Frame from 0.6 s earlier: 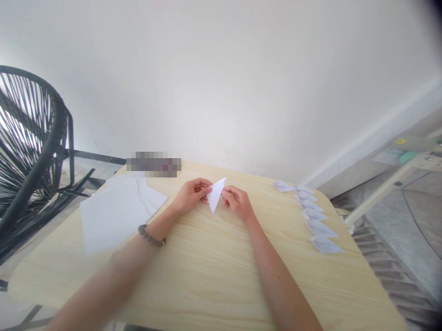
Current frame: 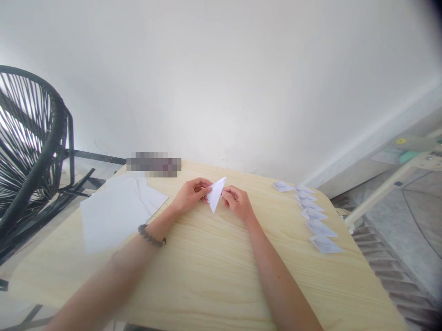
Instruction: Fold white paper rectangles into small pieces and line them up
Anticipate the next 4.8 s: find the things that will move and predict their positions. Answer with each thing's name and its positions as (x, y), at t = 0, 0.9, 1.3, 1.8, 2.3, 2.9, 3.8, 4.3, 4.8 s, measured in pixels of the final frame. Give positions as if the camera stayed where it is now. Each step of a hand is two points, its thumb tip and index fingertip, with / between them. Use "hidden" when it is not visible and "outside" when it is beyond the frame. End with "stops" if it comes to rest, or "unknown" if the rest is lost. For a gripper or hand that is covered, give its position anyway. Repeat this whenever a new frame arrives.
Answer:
folded white paper piece: (216, 194) (220, 200) (222, 193) (211, 197) (211, 201) (212, 199) (211, 201) (210, 205) (216, 194)
left hand: (212, 189)/(214, 187) (215, 195)/(219, 193) (215, 193)/(217, 188) (213, 186)/(218, 193) (213, 189)/(213, 199) (212, 189)/(215, 192) (213, 190)/(215, 195) (214, 192)/(216, 198) (215, 194)/(218, 199)
right hand: (225, 193)/(221, 197) (222, 200)/(220, 200) (224, 196)/(222, 197) (217, 199)/(222, 207) (218, 198)/(224, 204) (225, 193)/(222, 195) (219, 194)/(220, 203) (218, 197)/(221, 206) (225, 190)/(225, 198)

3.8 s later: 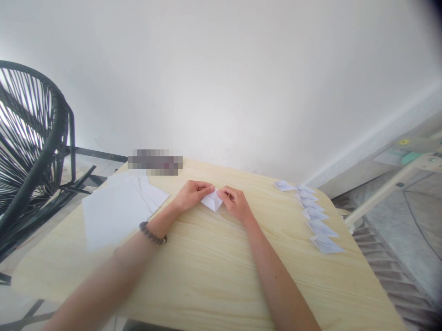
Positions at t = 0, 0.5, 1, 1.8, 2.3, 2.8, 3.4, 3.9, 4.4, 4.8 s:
folded white paper piece: (213, 200) (212, 203) (217, 192) (214, 193) (214, 190) (216, 191) (214, 191) (213, 194) (212, 197) (211, 198)
left hand: (214, 189)/(216, 194) (216, 191)/(217, 196) (216, 192)/(219, 198) (218, 197)/(216, 199) (219, 201)/(216, 204) (218, 192)/(221, 202) (217, 190)/(217, 196) (216, 191)/(213, 197) (215, 188)/(214, 195) (213, 187)/(213, 195)

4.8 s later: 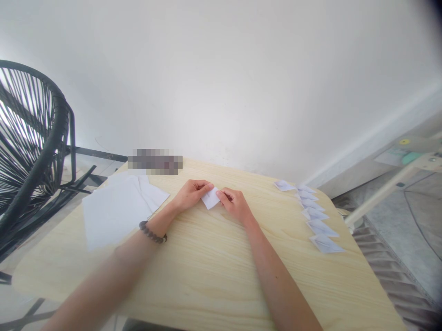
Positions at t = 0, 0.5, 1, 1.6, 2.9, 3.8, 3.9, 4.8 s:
folded white paper piece: (211, 198) (216, 189) (216, 191) (216, 192) (219, 196) (220, 186) (220, 186) (218, 189)
left hand: (213, 187)/(213, 195) (214, 187)/(218, 188) (216, 198)/(216, 194) (216, 197)/(217, 195) (218, 193)/(218, 192) (214, 190)/(218, 182) (214, 190)/(218, 182) (214, 192)/(220, 185)
right hand: (220, 194)/(222, 205) (225, 188)/(226, 198) (225, 190)/(223, 197) (224, 189)/(222, 195) (225, 189)/(224, 196) (226, 193)/(224, 184) (226, 193)/(224, 183) (225, 191)/(222, 186)

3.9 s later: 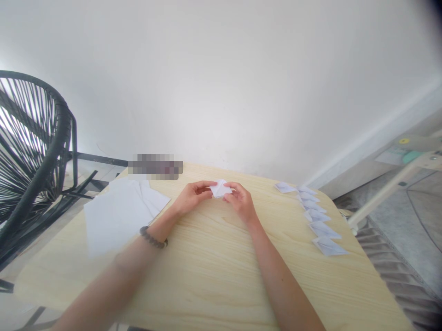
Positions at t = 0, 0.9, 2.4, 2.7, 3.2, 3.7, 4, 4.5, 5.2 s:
left hand: (214, 194)/(219, 185) (215, 196)/(221, 188) (217, 194)/(219, 194) (216, 192)/(220, 194) (216, 192)/(218, 191) (216, 191)/(214, 185) (215, 192)/(216, 189) (214, 191)/(217, 190) (215, 192)/(220, 189)
right hand: (226, 196)/(225, 186) (226, 194)/(223, 189) (225, 192)/(222, 192) (226, 191)/(223, 191) (223, 193)/(223, 193) (223, 193)/(224, 194) (224, 193)/(228, 187) (225, 192)/(223, 189) (227, 190)/(224, 195)

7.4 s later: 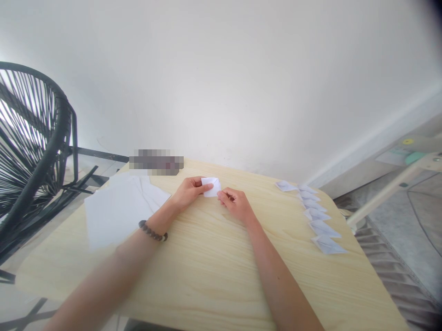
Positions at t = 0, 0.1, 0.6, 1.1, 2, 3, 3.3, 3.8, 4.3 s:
folded white paper piece: (211, 187) (212, 189) (214, 198) (214, 198) (213, 199) (215, 199) (217, 198) (216, 185) (220, 183)
left hand: (213, 186)/(215, 186) (214, 189)/(216, 188) (216, 197)/(216, 198) (217, 196)/(213, 199) (216, 189)/(216, 193) (215, 187)/(215, 195) (215, 187)/(215, 195) (217, 194)/(216, 190) (214, 186)/(217, 184)

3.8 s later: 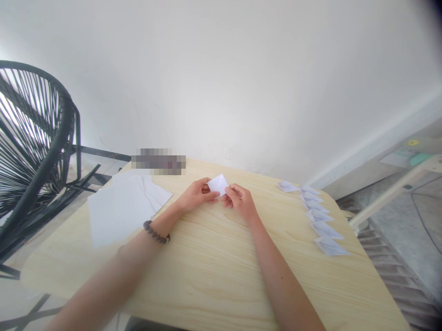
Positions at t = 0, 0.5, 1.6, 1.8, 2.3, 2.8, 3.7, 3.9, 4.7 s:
left hand: (220, 194)/(218, 189) (216, 186)/(219, 184) (220, 191)/(221, 189) (219, 191)/(221, 190) (219, 195)/(220, 198) (219, 193)/(219, 195) (213, 194)/(219, 192) (215, 196)/(219, 189) (215, 187)/(220, 187)
right hand: (228, 189)/(226, 196) (226, 192)/(226, 202) (223, 195)/(224, 202) (222, 196)/(223, 203) (225, 192)/(226, 208) (229, 189)/(228, 202) (228, 192)/(225, 187) (226, 193)/(224, 187) (229, 189)/(224, 188)

